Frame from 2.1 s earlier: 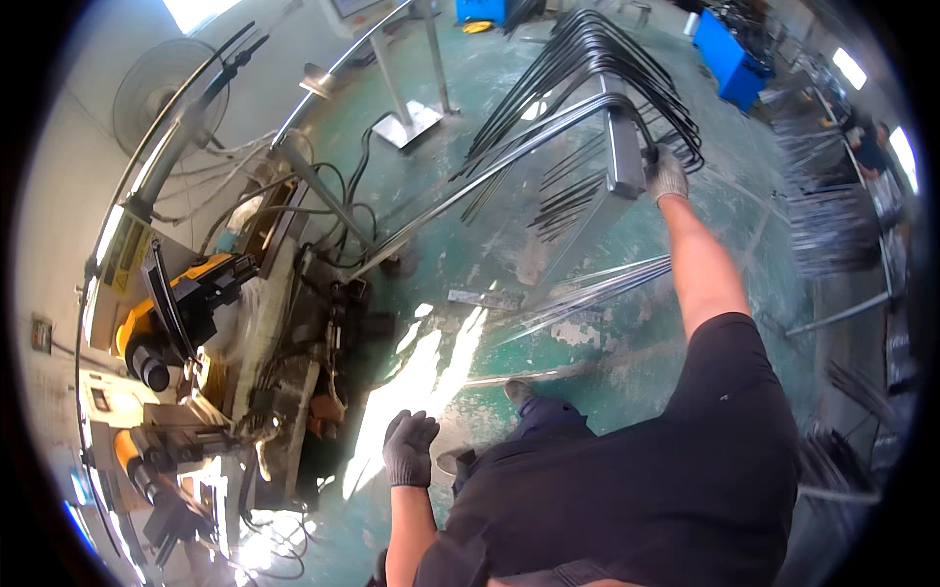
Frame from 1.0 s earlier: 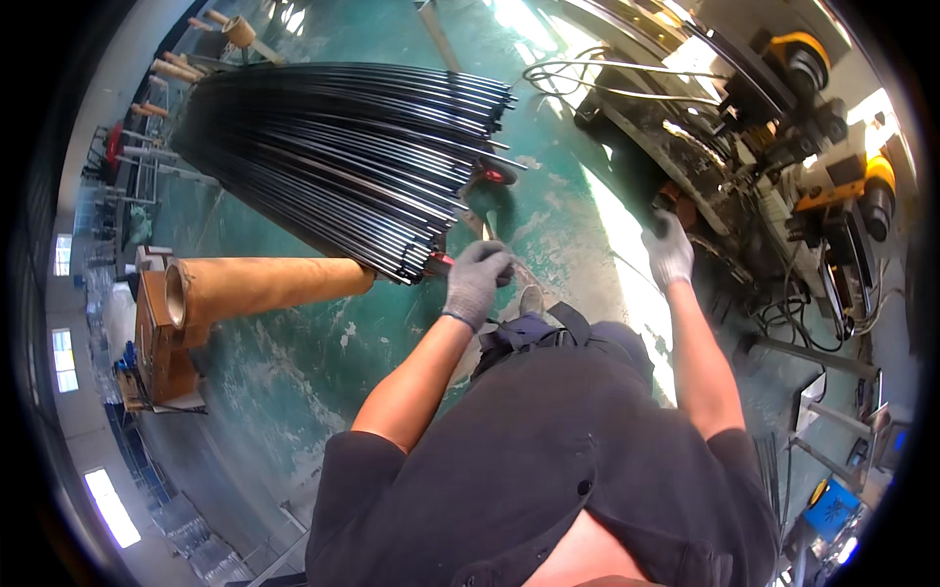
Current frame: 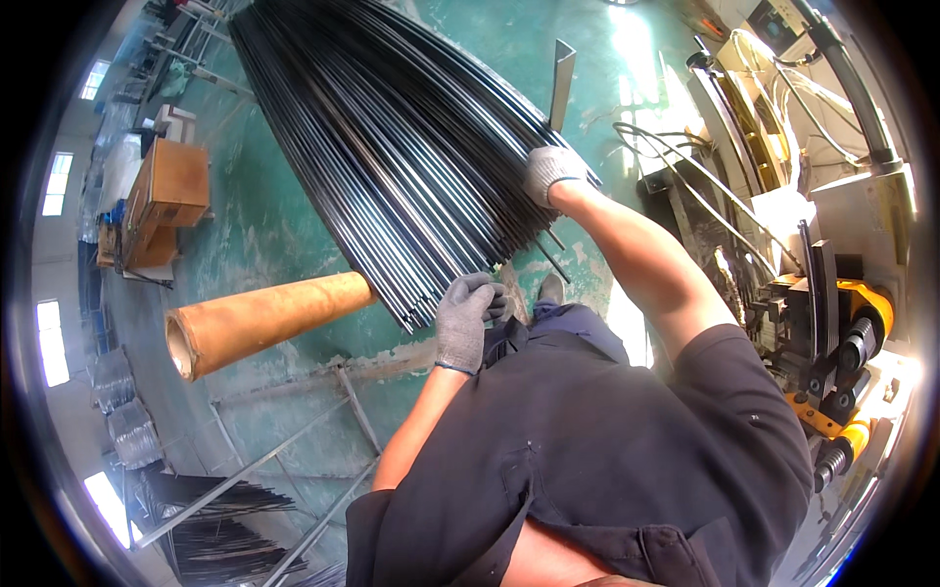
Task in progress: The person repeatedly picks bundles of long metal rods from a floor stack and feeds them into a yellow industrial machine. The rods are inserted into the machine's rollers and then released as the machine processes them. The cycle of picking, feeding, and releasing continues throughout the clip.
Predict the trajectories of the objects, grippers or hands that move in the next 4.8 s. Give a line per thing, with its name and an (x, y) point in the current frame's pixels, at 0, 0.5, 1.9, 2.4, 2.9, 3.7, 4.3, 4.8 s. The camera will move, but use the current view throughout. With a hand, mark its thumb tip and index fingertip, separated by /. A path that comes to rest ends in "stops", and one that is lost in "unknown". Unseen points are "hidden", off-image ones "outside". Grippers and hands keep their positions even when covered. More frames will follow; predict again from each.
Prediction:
bundle of long black metal rods: hidden (483, 140) (577, 279) (698, 378) (753, 377) (797, 325) (806, 350) (814, 364)
left hand: (487, 287)/(491, 280) (458, 287)/(462, 281) (566, 213)/(572, 208) (747, 353)/(747, 345) (821, 336)/(825, 313) (823, 175)/(826, 183) (774, 126)/(774, 131) (792, 157)/(793, 167)
right hand: (537, 179)/(542, 176) (510, 184)/(528, 183) (687, 486)/(690, 486) (718, 470)/(720, 461) (714, 527)/(718, 515) (755, 461)/(753, 453) (810, 435)/(806, 431) (818, 428)/(816, 418)

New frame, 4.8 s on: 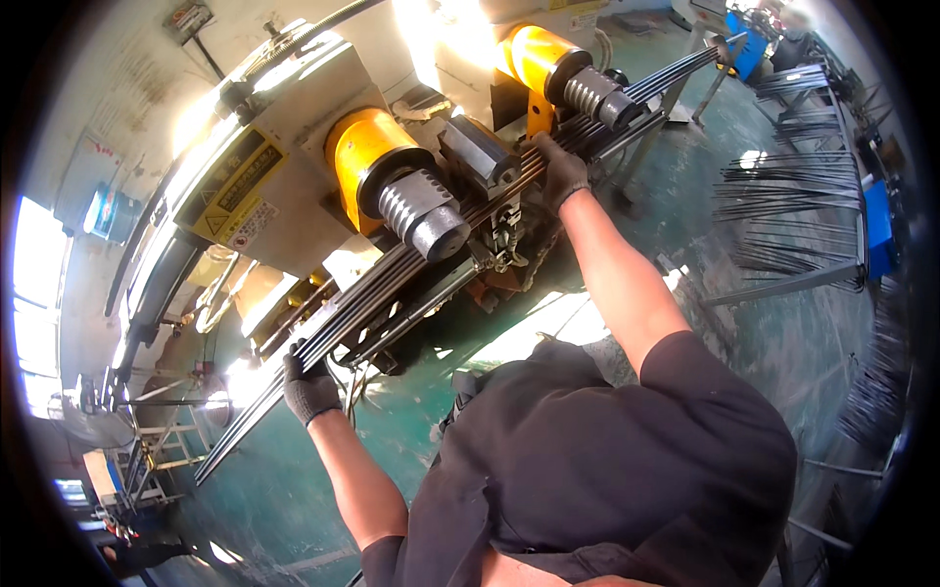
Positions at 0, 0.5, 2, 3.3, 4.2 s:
bundle of long black metal rods: (477, 214) (479, 215) (392, 291) (495, 273) (495, 273)
left hand: (285, 356)/(292, 344) (297, 341)/(307, 326) (217, 471)/(217, 455) (284, 470)/(297, 457) (334, 397)/(347, 388)
right hand: (545, 134)/(534, 141) (537, 137)/(532, 144) (609, 174)/(590, 187) (589, 276)/(591, 288) (595, 315)/(600, 325)

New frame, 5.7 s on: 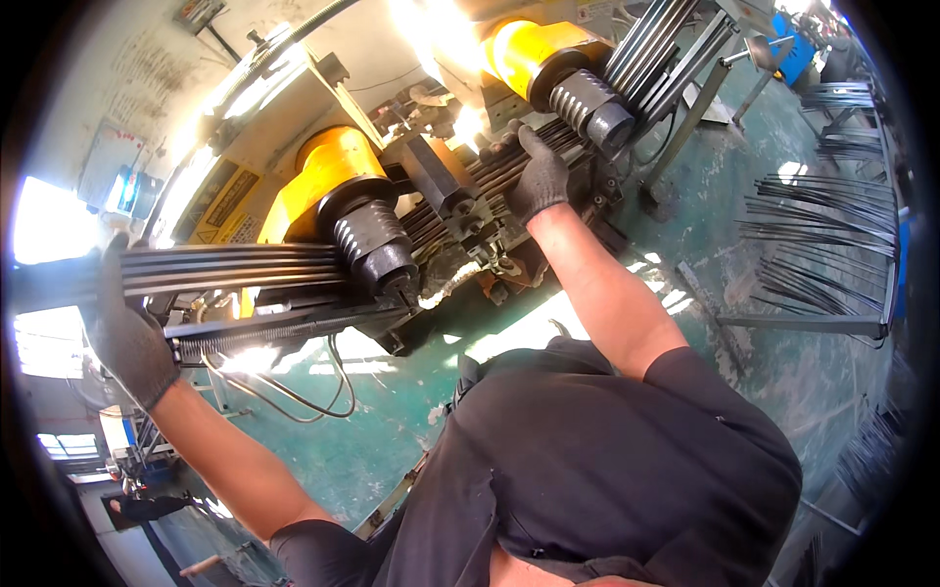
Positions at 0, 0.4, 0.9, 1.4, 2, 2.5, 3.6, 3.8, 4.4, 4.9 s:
bundle of long black metal rods: (485, 183) (486, 178) (487, 180) (483, 180) (486, 181) (483, 201) (469, 202) (501, 244) (818, 374) (867, 297)
left hand: (105, 258)/(114, 238) (168, 115)/(168, 101) (174, 115)/(166, 106) (169, 115)/(165, 111) (118, 101)/(145, 72) (150, 142)/(145, 126) (130, 170)/(147, 153) (118, 308)/(125, 265) (633, 381)/(638, 368) (754, 367)/(744, 356)
right hand: (523, 128)/(513, 127) (524, 128)/(515, 126) (524, 130)/(514, 126) (523, 130)/(516, 128) (526, 129)/(519, 127) (525, 149)/(509, 155) (517, 150)/(508, 156) (561, 180)/(554, 187) (860, 353)/(850, 359) (886, 298)/(883, 298)

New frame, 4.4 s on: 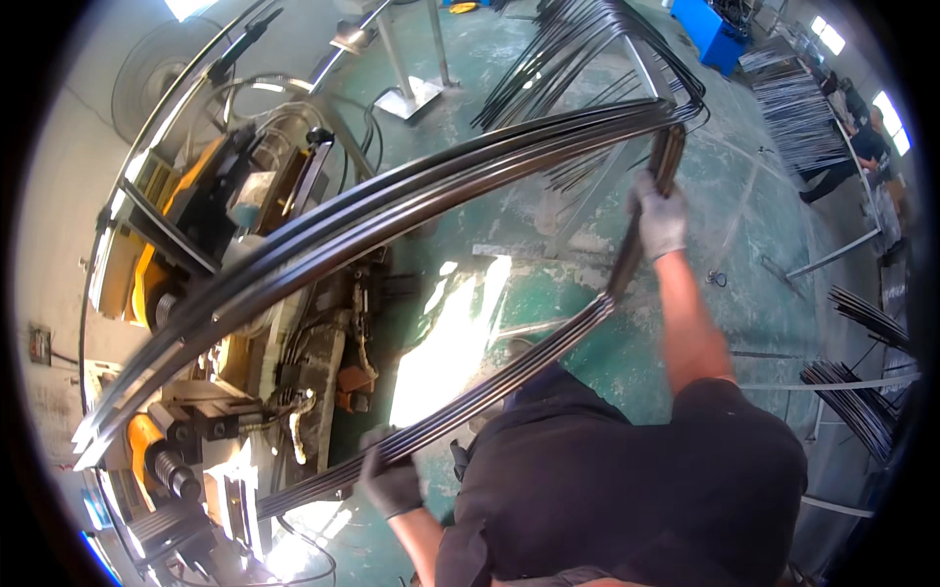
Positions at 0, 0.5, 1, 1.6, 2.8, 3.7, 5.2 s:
bundle of long black metal rods: (639, 227) (657, 87) hidden hidden hidden hidden hidden
bundle of long black metal rods: hidden hidden hidden hidden outside outside (337, 509)
left hand: (374, 451)/(375, 436) (505, 329)/(497, 323) (520, 442)/(512, 440) outside outside outside outside
right hand: (638, 172)/(635, 191) (660, 73)/(662, 77) (590, 194)/(592, 179) (396, 585)/(382, 559) outside (464, 552)/(447, 538) (293, 320)/(292, 333)

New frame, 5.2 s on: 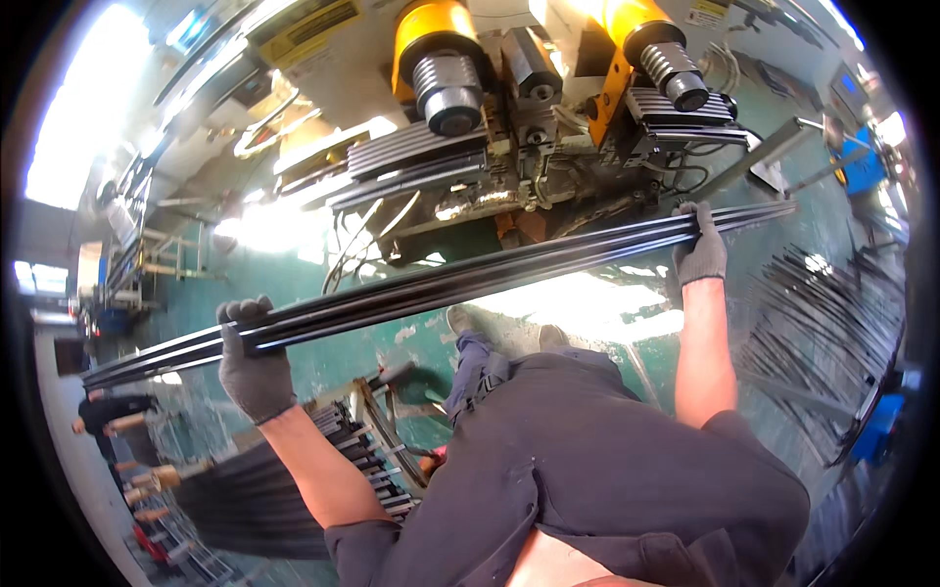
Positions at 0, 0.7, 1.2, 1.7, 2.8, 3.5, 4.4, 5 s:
bundle of long black metal rods: (441, 286) (477, 170) (526, 157) (532, 166) (479, 177) (479, 177) (233, 204) (230, 205)
single long black metal rod: hidden hidden hidden hidden (430, 188) (455, 238) (347, 217) (347, 212)
left hand: (223, 328)/(229, 310) (266, 201)/(275, 191) (296, 187)/(301, 181) (280, 199)/(291, 188) (301, 222)/(307, 212) (205, 298)/(222, 300) (167, 272)/(175, 261) (177, 264)/(187, 250)
right hand: (705, 205)/(691, 206) (608, 94)/(613, 98) (613, 87)/(603, 97) (607, 107)/(602, 104) (652, 135)/(643, 128) (706, 62)/(689, 55) (362, 57)/(374, 35) (372, 62)/(373, 87)

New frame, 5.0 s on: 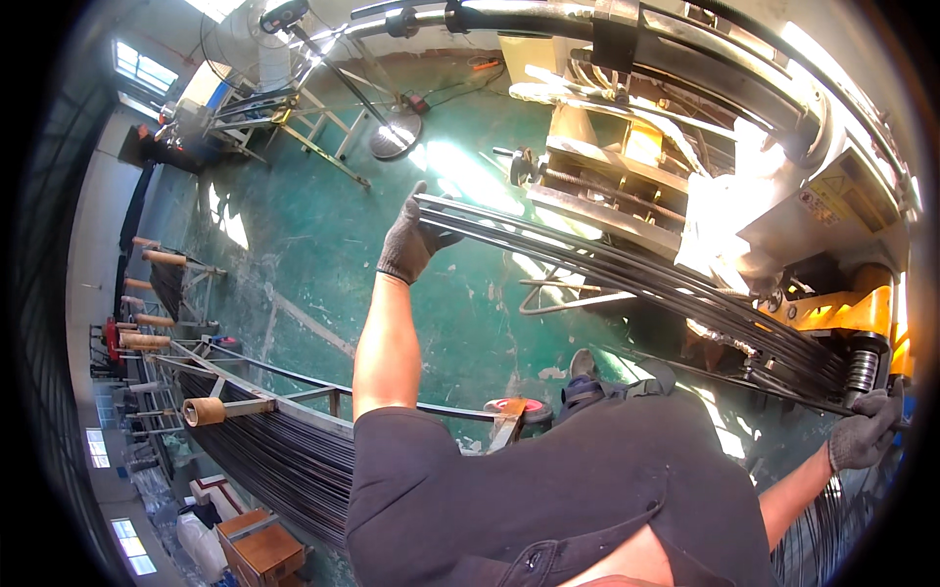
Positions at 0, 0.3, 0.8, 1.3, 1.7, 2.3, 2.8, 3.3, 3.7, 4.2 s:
bundle of long black metal rods: (705, 301) (713, 308) (822, 382) stops
single long black metal rod: (756, 386) (760, 389) (813, 431) (654, 506) (579, 518) (552, 532) hidden hidden hidden hidden
left hand: (409, 198)/(429, 183) (402, 197)/(425, 185) (643, 338)/(635, 314) (737, 474)/(735, 468) (541, 509)/(556, 510) (453, 504)/(460, 503) (498, 519)/(483, 508) (724, 415)/(722, 402) (685, 424)/(684, 413) (637, 436)/(634, 425)
right hand: (888, 399)/(875, 402) (889, 397)/(890, 378) unknown

